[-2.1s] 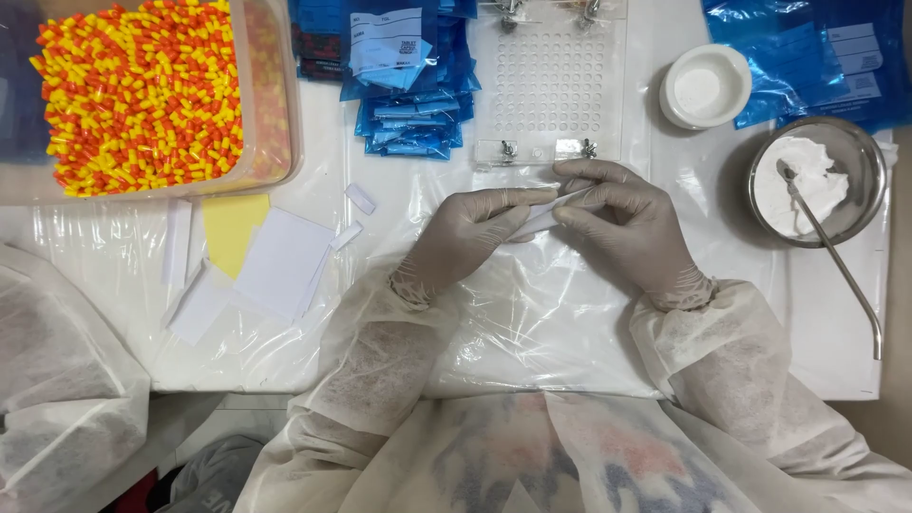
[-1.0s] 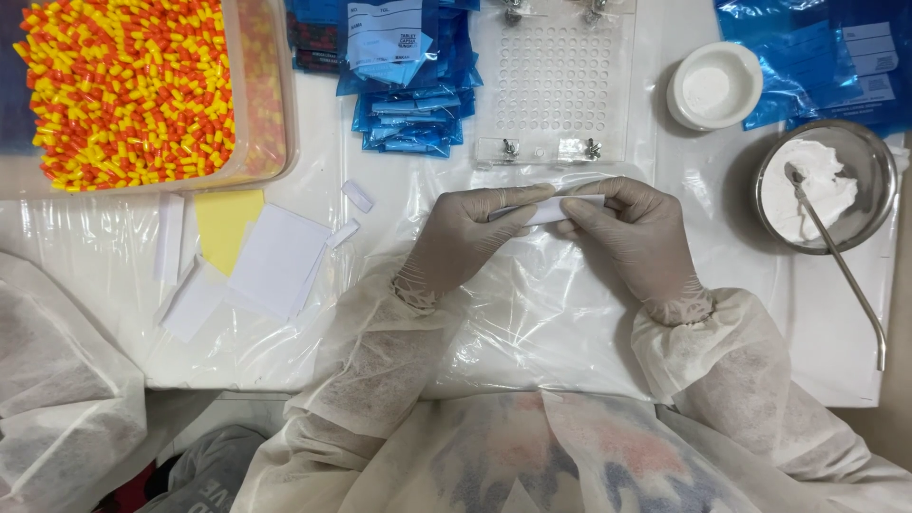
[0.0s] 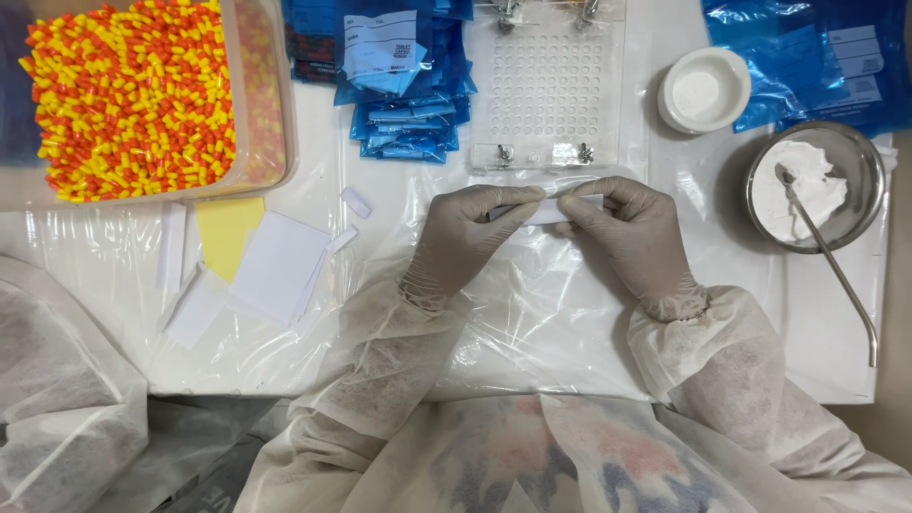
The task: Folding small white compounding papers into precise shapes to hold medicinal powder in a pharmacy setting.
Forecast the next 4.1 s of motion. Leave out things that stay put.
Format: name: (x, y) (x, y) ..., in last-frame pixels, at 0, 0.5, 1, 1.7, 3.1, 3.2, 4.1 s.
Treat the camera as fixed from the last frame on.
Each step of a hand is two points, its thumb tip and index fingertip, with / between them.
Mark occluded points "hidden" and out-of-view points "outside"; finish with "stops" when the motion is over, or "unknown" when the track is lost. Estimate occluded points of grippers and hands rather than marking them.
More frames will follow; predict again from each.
left hand: (537, 205)/(541, 191) (536, 208)/(538, 193) (537, 215)/(539, 187) (531, 205)/(537, 193) (542, 223)/(543, 193) (547, 228)/(547, 199) (540, 219)/(543, 202)
right hand: (557, 201)/(558, 198) (573, 192)/(567, 198) (559, 208)/(561, 199) (565, 214)/(556, 205) (547, 224)/(550, 214) (549, 224)/(550, 211) (555, 219)/(559, 203)

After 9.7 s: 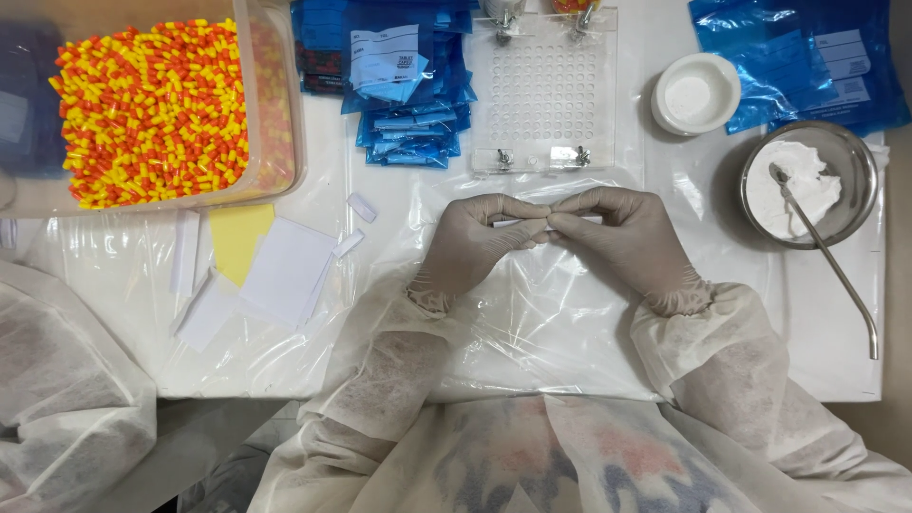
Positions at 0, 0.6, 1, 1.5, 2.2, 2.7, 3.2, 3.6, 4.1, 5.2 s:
folded white compounding paper: (547, 222) (555, 220) (545, 215) (531, 207) (538, 206) (537, 209) (539, 213) (540, 214) (553, 191) (548, 204)
left hand: (547, 225)/(549, 208) (544, 227)/(550, 193) (542, 215)/(541, 197) (529, 206)/(528, 190) (537, 205)/(536, 186) (529, 188)/(523, 175) (469, 159)/(483, 179) (494, 176)/(489, 147) (498, 178)/(499, 158) (534, 203)/(534, 187)
right hand: (549, 222)/(551, 210) (559, 221)/(561, 207) (549, 221)/(550, 207) (601, 171)/(613, 161) (597, 175)/(602, 162) (549, 209)/(547, 197) (548, 213)/(544, 205) (548, 210)/(544, 202) (562, 189)/(560, 181) (560, 210)/(563, 194)

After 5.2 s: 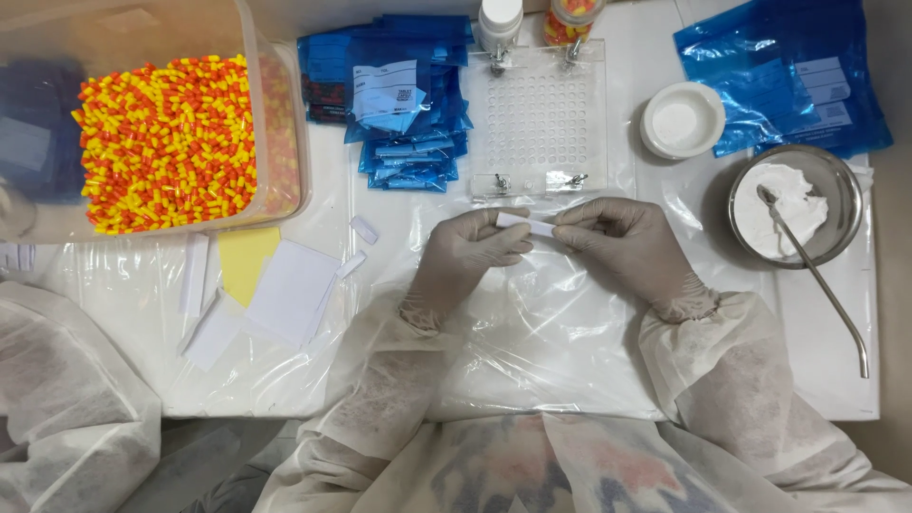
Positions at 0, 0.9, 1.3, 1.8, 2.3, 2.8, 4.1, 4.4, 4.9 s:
folded white compounding paper: (542, 228) (542, 252) (534, 254) (527, 252) (523, 248) (519, 232) (535, 236) (537, 236) (548, 227)
left hand: (528, 228)/(528, 212) (545, 242)/(537, 233) (543, 240)/(537, 237) (536, 231)/(531, 238) (536, 231)/(533, 244) (535, 227)/(539, 216) (518, 225)/(538, 195) (524, 228)/(543, 198) (540, 234)/(551, 204)
right hand: (552, 234)/(556, 219) (539, 252)/(540, 253) (536, 255)/(532, 256) (531, 256)/(530, 230) (529, 271)/(521, 255) (525, 265)/(520, 248) (546, 242)/(539, 232) (544, 241)/(548, 217) (560, 230)/(562, 215)

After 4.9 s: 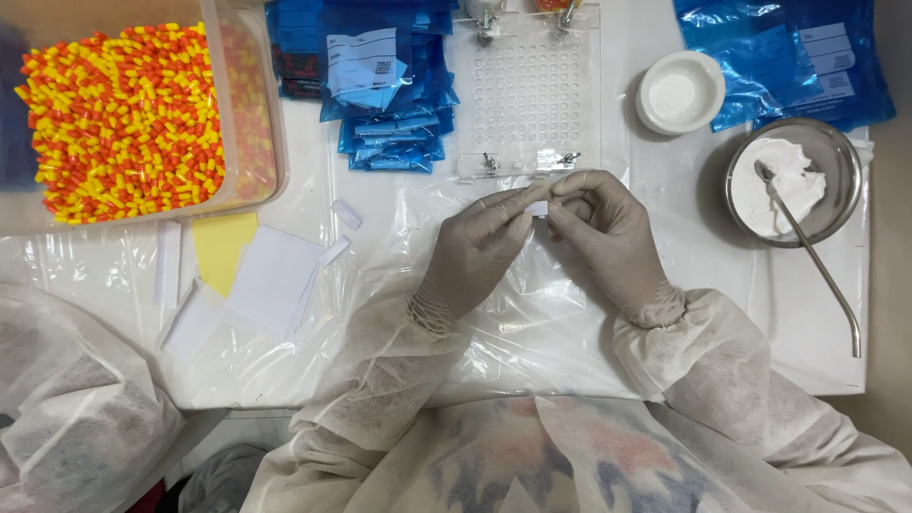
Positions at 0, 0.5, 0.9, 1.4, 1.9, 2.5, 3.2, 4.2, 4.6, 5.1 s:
folded white compounding paper: (539, 208) (539, 209) (545, 215) (549, 225) (548, 238) (553, 215) (539, 207) (549, 218) (551, 221) (542, 219)
left hand: (530, 217)/(542, 185) (519, 204)/(525, 185) (529, 215)/(536, 201) (536, 228)/(539, 219) (537, 250)/(537, 229) (543, 231)/(547, 219) (546, 216)/(545, 192) (528, 217)/(538, 204) (535, 224)/(543, 205) (525, 212)/(531, 203)
right hand: (551, 211)/(553, 195) (541, 219)/(544, 192) (539, 225)/(545, 190) (538, 238)/(544, 208) (537, 252)/(539, 225) (546, 231)/(552, 209) (546, 207)/(548, 200) (544, 229)/(549, 197) (541, 237)/(545, 207) (533, 233)/(540, 201)

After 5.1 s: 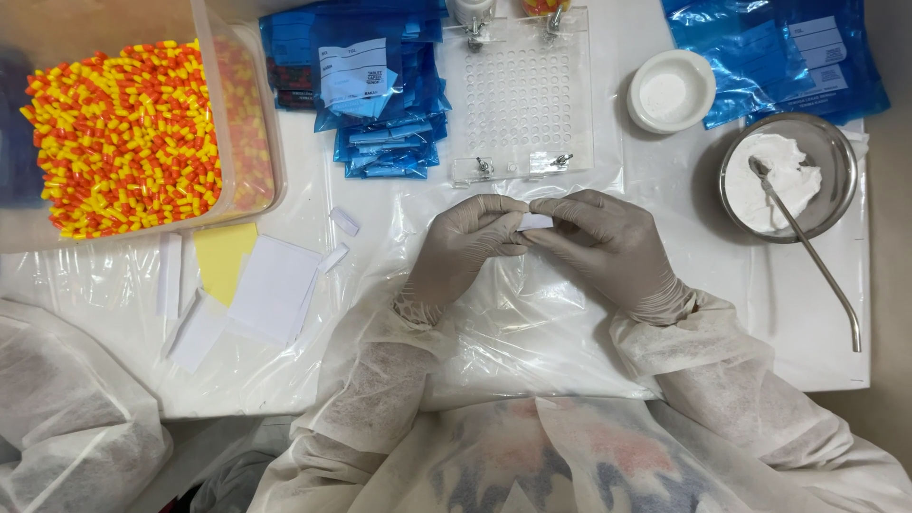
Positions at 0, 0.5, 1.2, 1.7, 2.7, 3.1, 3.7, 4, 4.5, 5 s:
right hand: (526, 236)/(531, 205) (525, 234)/(533, 206) (536, 209)/(530, 214) (540, 226)/(538, 197) (531, 236)/(534, 206) (539, 222)/(534, 204) (546, 219)/(537, 220) (546, 217)/(541, 220) (549, 225)/(549, 202) (533, 222)/(539, 185)

